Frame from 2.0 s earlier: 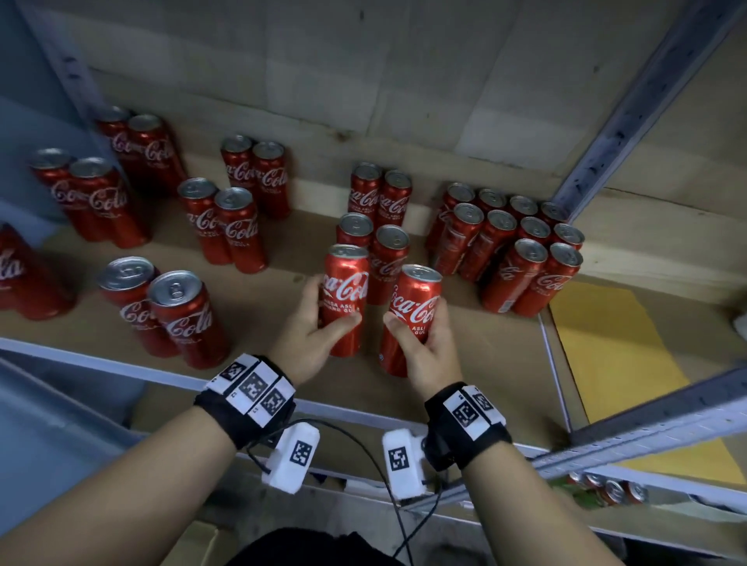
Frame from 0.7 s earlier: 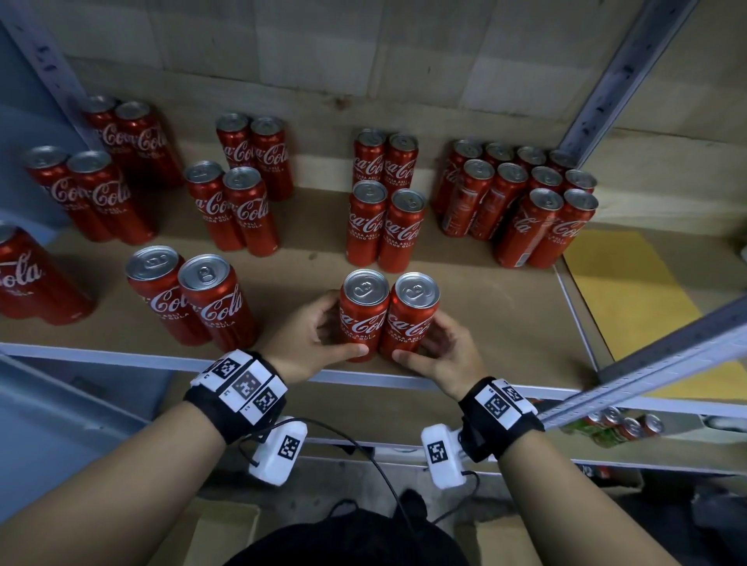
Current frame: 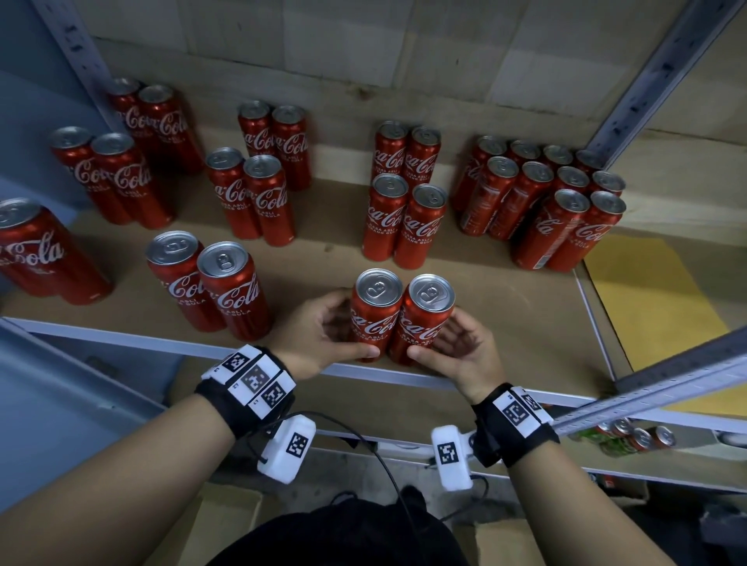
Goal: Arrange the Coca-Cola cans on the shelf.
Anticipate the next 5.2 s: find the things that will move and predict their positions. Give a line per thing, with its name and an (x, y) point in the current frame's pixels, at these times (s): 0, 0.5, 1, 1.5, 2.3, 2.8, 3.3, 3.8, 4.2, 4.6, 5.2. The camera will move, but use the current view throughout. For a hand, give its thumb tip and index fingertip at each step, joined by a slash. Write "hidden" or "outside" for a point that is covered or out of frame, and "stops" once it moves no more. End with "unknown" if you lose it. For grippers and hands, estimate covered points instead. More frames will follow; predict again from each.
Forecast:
red Coca-Cola can: (373, 313) (375, 313) (371, 313) (335, 310) (323, 310) (310, 306) stops
red Coca-Cola can: (421, 317) (422, 318) (418, 319) (384, 318) (373, 318) (357, 317) stops
red Coca-Cola can: (183, 280) (183, 280) (183, 280) (183, 280) (183, 280) (183, 280) (183, 280) (182, 284) (175, 280) (122, 278) (129, 277)
red Coca-Cola can: (236, 292) (236, 292) (236, 292) (236, 292) (236, 292) (236, 292) (236, 292) (228, 296) (229, 295) (169, 291) (173, 289)
left hand: (374, 353)/(371, 301) (376, 355)/(368, 303) (376, 344)/(367, 291) (343, 343)/(327, 292) (335, 347)/(317, 295) (298, 361)/(291, 327) (156, 271)/(145, 248) (163, 283)/(183, 228) (145, 291)/(163, 247) (86, 287)/(101, 244) (86, 289)/(115, 244)
right hand: (410, 351)/(423, 312) (410, 350)/(421, 314) (405, 354)/(419, 314) (371, 351)/(387, 312) (359, 352)/(377, 310) (389, 302)/(396, 253) (235, 277)/(246, 188) (193, 300)/(198, 224) (198, 304)/(211, 253) (126, 303)/(141, 246) (130, 305)/(137, 251)

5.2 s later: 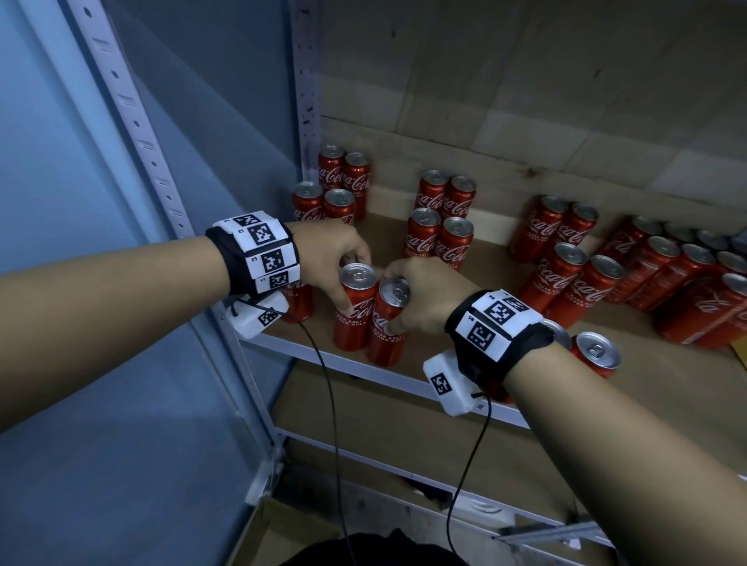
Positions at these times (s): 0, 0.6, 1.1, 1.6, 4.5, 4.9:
red Coca-Cola can: (421, 235) (421, 235) (417, 250) (414, 249) (389, 239) (389, 239)
red Coca-Cola can: (453, 243) (453, 243) (448, 254) (444, 256) (419, 248) (419, 248)
red Coca-Cola can: (459, 197) (459, 197) (459, 197) (459, 197) hidden (430, 198)
left hand: (354, 315)/(365, 280) (422, 215)/(401, 209) (444, 234)/(442, 213) (418, 246)/(419, 223) unknown
right hand: (384, 333)/(383, 288) (457, 219)/(469, 215) (490, 214)/(487, 201) (450, 244)/(458, 236) unknown

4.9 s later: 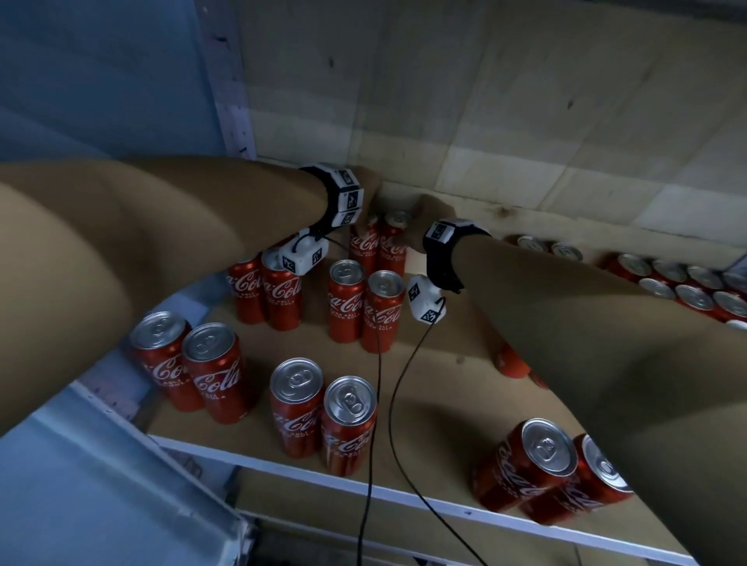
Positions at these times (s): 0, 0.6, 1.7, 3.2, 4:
red Coca-Cola can: (523, 464) (523, 464) (523, 464) (457, 444) (456, 452)
red Coca-Cola can: (580, 481) (580, 481) (580, 481) (510, 452) (508, 456)
right hand: (396, 238)/(410, 217) (426, 238)/(439, 215) (662, 499)/(701, 429) (502, 510)/(519, 453) (497, 519)/(515, 457)

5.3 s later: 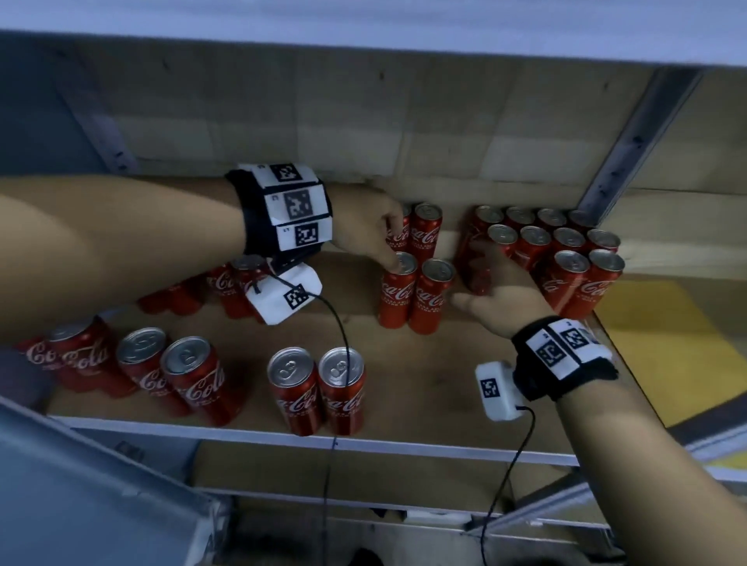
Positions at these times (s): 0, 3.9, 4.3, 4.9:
red Coca-Cola can: (397, 289) (319, 287) stops
red Coca-Cola can: (399, 229) hidden (379, 234) (332, 226)
red Coca-Cola can: (424, 230) (423, 234) (414, 234) (367, 230)
right hand: (447, 296)/(468, 250) (413, 228)/(435, 209) (409, 230)/(426, 212) (362, 232)/(379, 207)

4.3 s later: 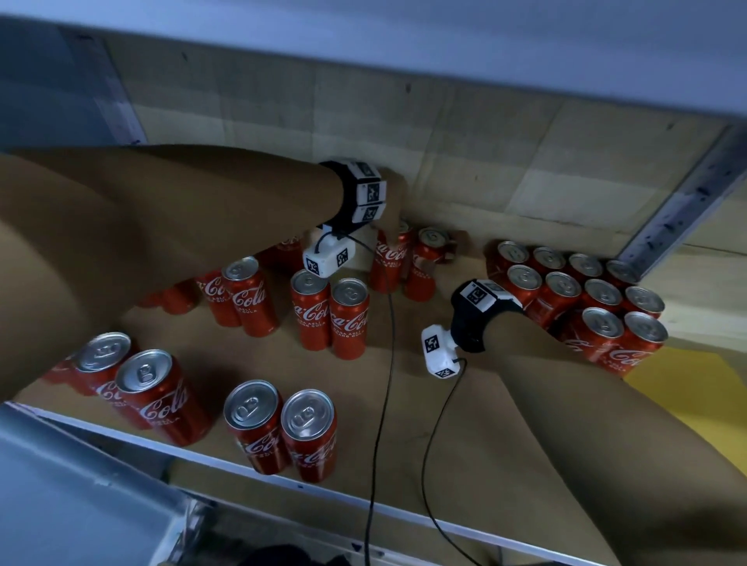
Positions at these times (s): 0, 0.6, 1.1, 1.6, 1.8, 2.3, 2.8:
red Coca-Cola can: (390, 257) (335, 240) (341, 246) stops
red Coca-Cola can: (425, 264) (374, 252) (369, 250) stops
left hand: (398, 247)/(383, 225) (345, 238)/(325, 211) (352, 243)/(323, 220) (344, 241)/(324, 222) (345, 240)/(325, 220) (356, 237)/(328, 215) (352, 229)/(338, 203)
right hand: (420, 259)/(442, 241) (369, 254)/(392, 229) (362, 255)/(387, 227) (368, 255)/(387, 224) (368, 255)/(387, 225) (372, 259)/(390, 232) (394, 257)/(420, 228)

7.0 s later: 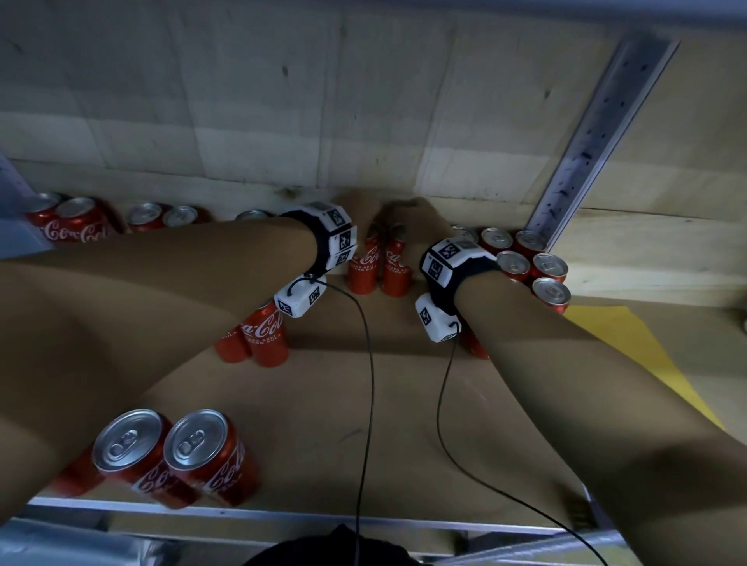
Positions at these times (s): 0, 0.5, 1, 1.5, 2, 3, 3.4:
red Coca-Cola can: (473, 340) (473, 340) (473, 340) (473, 340) (484, 321) (371, 318) (354, 319)
red Coca-Cola can: (550, 295) (550, 295) (550, 295) (550, 295) (542, 315) (496, 319) (420, 324)

